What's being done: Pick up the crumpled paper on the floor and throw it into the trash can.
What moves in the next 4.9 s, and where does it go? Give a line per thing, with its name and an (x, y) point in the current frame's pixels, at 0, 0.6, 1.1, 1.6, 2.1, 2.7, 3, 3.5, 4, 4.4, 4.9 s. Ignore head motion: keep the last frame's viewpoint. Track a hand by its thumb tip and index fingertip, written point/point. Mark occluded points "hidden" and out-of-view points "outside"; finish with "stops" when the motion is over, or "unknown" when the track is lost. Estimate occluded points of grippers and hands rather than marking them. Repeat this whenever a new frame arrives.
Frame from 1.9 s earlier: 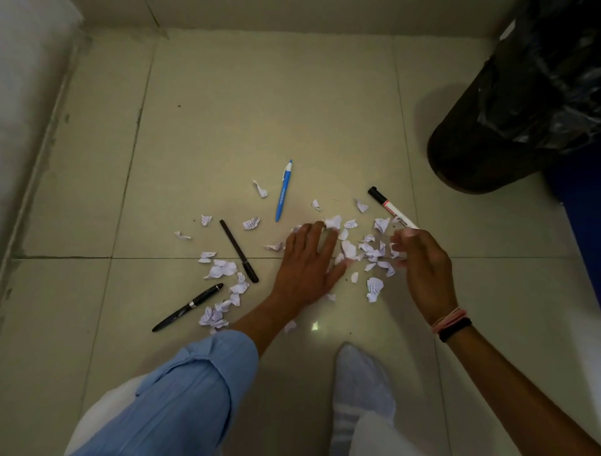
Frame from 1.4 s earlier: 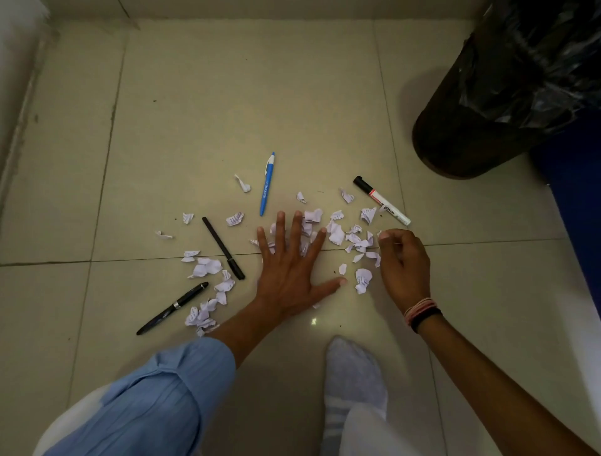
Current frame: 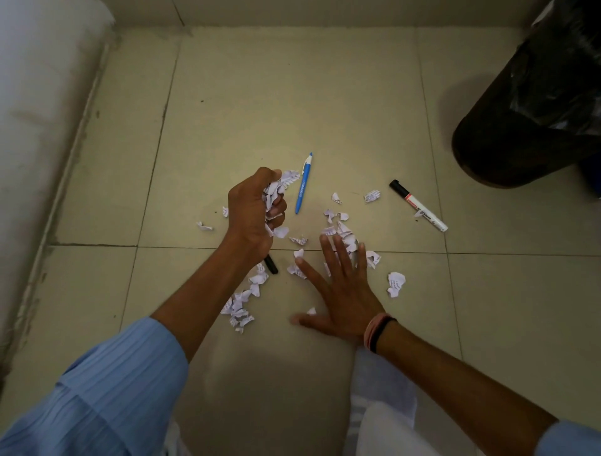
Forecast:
bunch of crumpled paper scraps: (278, 193) (272, 193) (271, 193) (289, 206) (393, 181) outside outside hidden hidden hidden hidden
bunch of crumpled paper scraps: (346, 243) (337, 253) (308, 245) (340, 234) (481, 190) outside outside hidden hidden hidden hidden
left hand: (280, 178)/(273, 193) (273, 178)/(264, 196) (271, 179)/(265, 195) (287, 191)/(284, 207) (407, 144)/(422, 142) outside outside outside (371, 188)/(365, 176) (341, 209)/(351, 209) (314, 188)/(321, 177)
right hand: (295, 316)/(303, 255) (327, 291)/(351, 231) (294, 257)/(303, 232) (332, 216)/(336, 237) (478, 148)/(490, 173) outside outside outside (422, 198)/(421, 208) (417, 211)/(421, 213) (385, 205)/(384, 209)

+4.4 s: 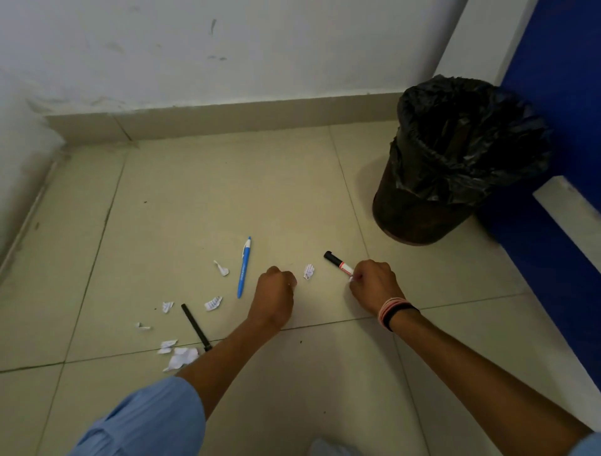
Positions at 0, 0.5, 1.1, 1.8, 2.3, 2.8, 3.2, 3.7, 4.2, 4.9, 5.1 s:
bunch of crumpled paper scraps: hidden (250, 282) (200, 306) (167, 306) (147, 307) (164, 309) (134, 309) (130, 333) (128, 329) (96, 331) (120, 337)
bunch of crumpled paper scraps: hidden hidden (273, 272) (261, 274) (219, 267) (215, 271) (207, 289) (194, 315) (179, 330) (161, 346) (175, 323)
left hand: (282, 287)/(292, 285) (245, 275)/(251, 263) (202, 277)/(200, 303) (205, 284)/(205, 296) (148, 281)/(154, 296) (166, 307)/(168, 314) (137, 302)/(131, 310) (132, 303)/(117, 320) (133, 320)/(129, 336) (104, 316)/(117, 318) (141, 336)/(137, 341)
right hand: (352, 278)/(356, 279) (321, 277)/(321, 281) (271, 274)/(271, 271) (260, 269)/(260, 266) (220, 253)/(221, 268) (213, 267)/(225, 275) (200, 280)/(199, 285) (173, 307)/(173, 320) (165, 342)/(173, 332) (159, 344)/(160, 341) (163, 314)/(156, 318)

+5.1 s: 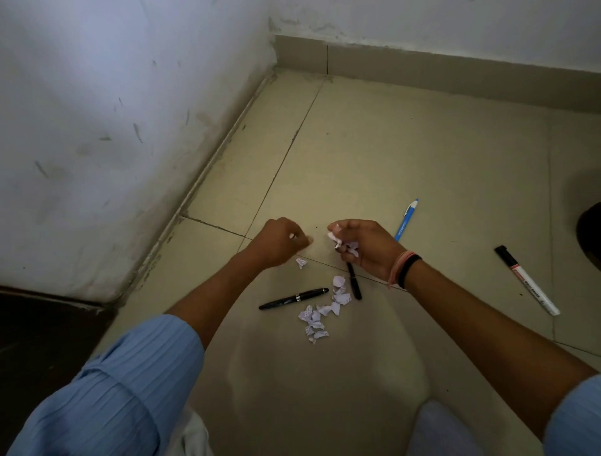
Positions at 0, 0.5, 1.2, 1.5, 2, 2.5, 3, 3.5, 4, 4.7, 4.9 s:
bunch of crumpled paper scraps: (293, 236) (305, 242) (324, 245) (333, 246) (319, 241) (346, 291) (338, 270) (329, 245) (327, 234) (320, 250) (323, 250)
bunch of crumpled paper scraps: (344, 244) (369, 254) (392, 267) (370, 271) (355, 287) (388, 267) (377, 266) (370, 274) (360, 278) (372, 262) (377, 262)
left hand: (309, 243)/(302, 245) (321, 254)/(314, 257) (345, 282)/(330, 276) (340, 239)/(329, 244) (329, 233)/(339, 237) (339, 316)/(330, 304) (341, 311)/(338, 300) (344, 249)/(334, 255) (332, 228)/(344, 229) (345, 264)/(323, 265) (328, 284)/(305, 273)
right hand: (337, 233)/(331, 233) (354, 224)/(370, 247) (375, 232)/(381, 258) (347, 266)/(359, 280) (346, 289)/(346, 289) (375, 248)/(377, 254) (362, 266)/(357, 272) (349, 287)/(356, 289) (344, 281)/(347, 285) (369, 251)/(365, 258) (373, 254)/(368, 258)

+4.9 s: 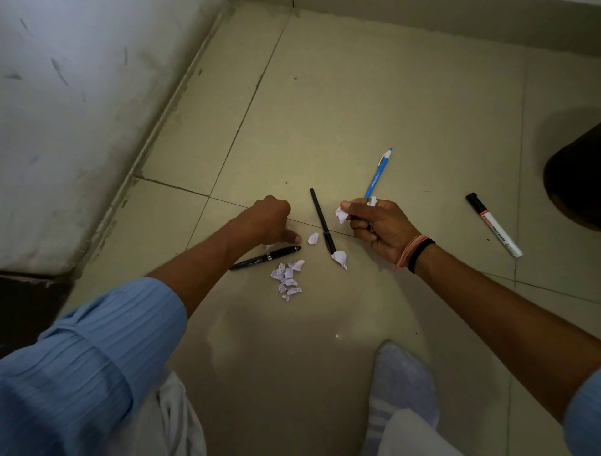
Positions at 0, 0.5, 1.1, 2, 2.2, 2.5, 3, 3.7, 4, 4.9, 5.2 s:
bunch of crumpled paper scraps: (293, 205) (299, 205) (302, 214) (288, 189) (279, 194) (273, 219) (277, 212) (328, 202) (385, 198) outside hidden
bunch of crumpled paper scraps: (349, 214) (349, 218) (356, 225) (343, 231) (339, 227) (329, 228) (336, 224) (391, 225) (436, 229) outside hidden
left hand: (300, 240)/(275, 231) (305, 211)/(306, 218) (314, 231)/(301, 226) (301, 211)/(295, 207) (287, 205)/(296, 212) (291, 236)/(264, 235) (285, 210)/(276, 217) (344, 197)/(349, 196) (405, 175)/(407, 194) outside outside
right hand: (345, 206)/(340, 211) (342, 205)/(338, 219) (335, 226)/(347, 239) (333, 229)/(336, 237) (326, 227)/(322, 229) (309, 215)/(310, 230) (317, 208)/(321, 223) (380, 194)/(385, 215) (439, 192)/(429, 219) outside outside

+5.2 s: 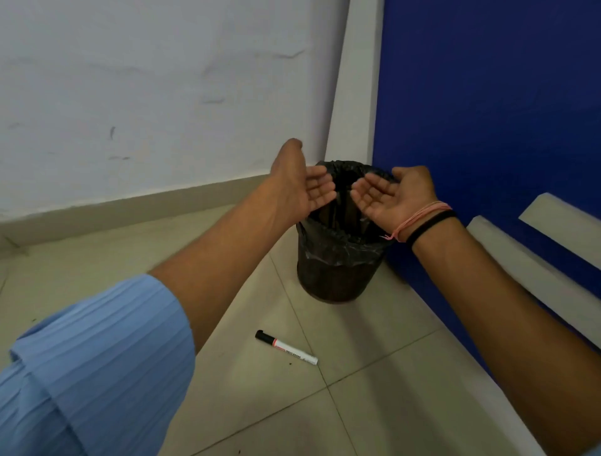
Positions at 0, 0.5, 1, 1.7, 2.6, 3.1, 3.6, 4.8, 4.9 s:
bunch of crumpled paper scraps: outside outside outside outside outside (274, 348) (381, 195) hidden hidden
left hand: (305, 146)/(331, 169) (140, 305)/(131, 331) outside outside (72, 443)/outside (189, 332)/(201, 347) (312, 147)/(333, 165) (29, 289)/(79, 305) outside/(3, 259)
right hand: (387, 172)/(363, 174) (187, 306)/(204, 323) outside outside (124, 434)/outside (257, 316)/(255, 330) (397, 164)/(380, 184) (173, 253)/(160, 281) (131, 192)/(104, 221)

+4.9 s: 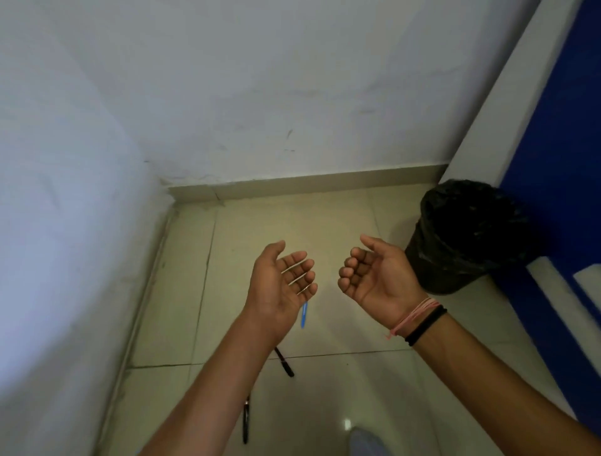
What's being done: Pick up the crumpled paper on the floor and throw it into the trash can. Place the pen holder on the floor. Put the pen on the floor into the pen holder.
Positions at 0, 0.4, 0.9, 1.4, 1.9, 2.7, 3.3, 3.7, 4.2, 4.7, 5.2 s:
cream octagonal pen holder: hidden hidden hidden hidden hidden hidden (353, 233) (331, 318) (335, 331) stops
slim black pen: (285, 362) (285, 362) (285, 362) (285, 362) (285, 362) (285, 362) (285, 362) (285, 362) (285, 362) (285, 362) (278, 312)
white marker with black cap: (386, 313) (386, 313) (386, 313) (386, 313) (386, 313) (386, 313) (386, 313) (386, 313) (386, 313) (386, 313) (374, 285)

